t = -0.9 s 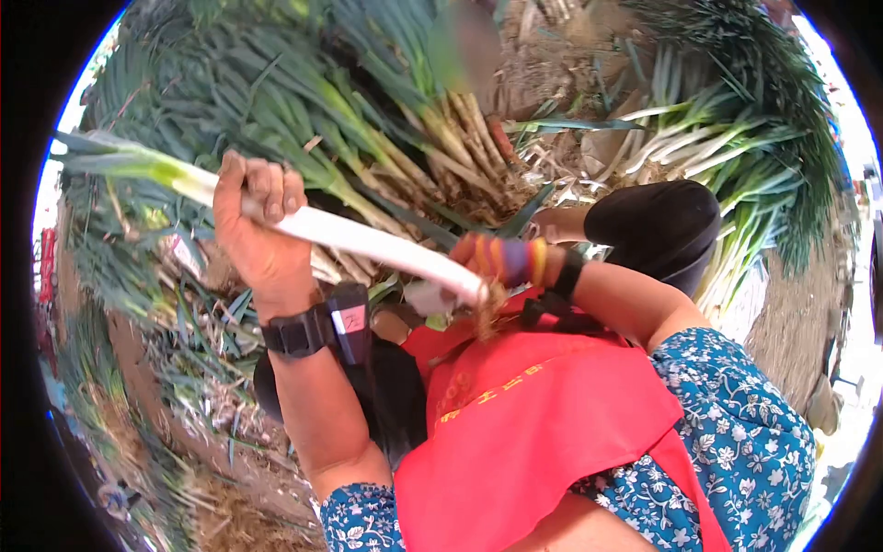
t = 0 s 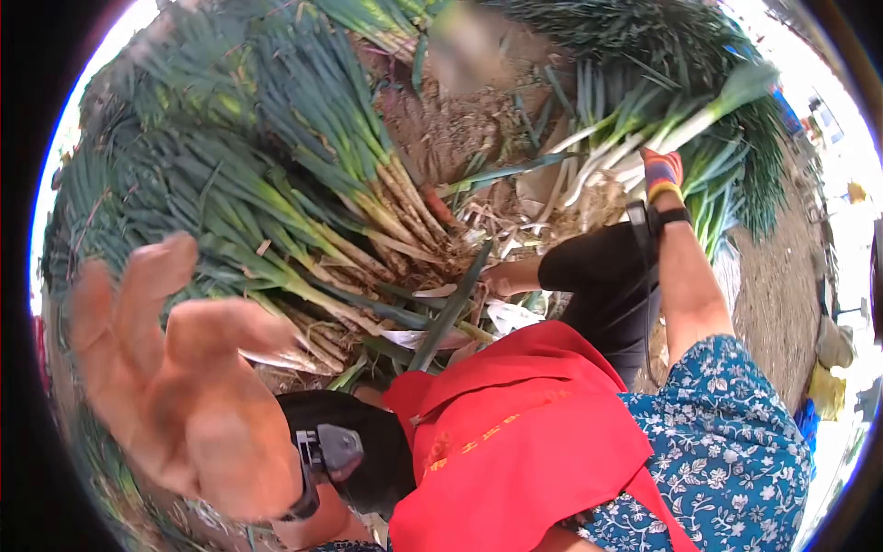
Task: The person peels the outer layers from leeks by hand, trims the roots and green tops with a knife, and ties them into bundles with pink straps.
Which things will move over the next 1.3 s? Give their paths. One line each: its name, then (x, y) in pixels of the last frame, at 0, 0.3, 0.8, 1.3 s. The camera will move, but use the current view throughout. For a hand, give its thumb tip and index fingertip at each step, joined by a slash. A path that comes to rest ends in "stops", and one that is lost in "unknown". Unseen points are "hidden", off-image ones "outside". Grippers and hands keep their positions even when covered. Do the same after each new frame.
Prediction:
peeled leek with white stalk and green top: (686, 131) (665, 162) stops
left hand: (185, 421)/(115, 255) (260, 475)/(127, 248) (84, 405)/(59, 335) unknown
right hand: (638, 143)/(643, 147) (478, 211)/(480, 193) (434, 246)/(444, 233) (427, 257)/(436, 244)

